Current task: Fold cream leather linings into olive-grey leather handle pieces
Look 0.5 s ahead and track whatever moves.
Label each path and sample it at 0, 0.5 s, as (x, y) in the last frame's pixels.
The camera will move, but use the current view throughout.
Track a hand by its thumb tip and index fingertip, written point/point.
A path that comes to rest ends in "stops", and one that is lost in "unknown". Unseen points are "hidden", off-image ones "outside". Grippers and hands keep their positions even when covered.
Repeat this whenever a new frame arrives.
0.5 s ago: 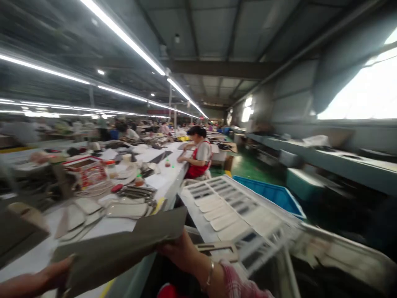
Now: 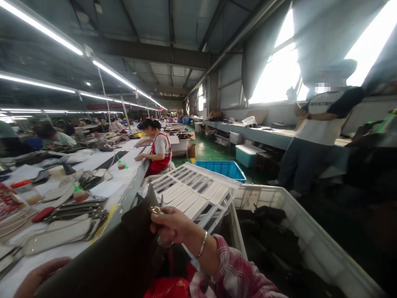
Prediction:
olive-grey leather piece: (112, 255) (146, 213)
right hand: (151, 217)/(152, 225) (142, 227)/(145, 200)

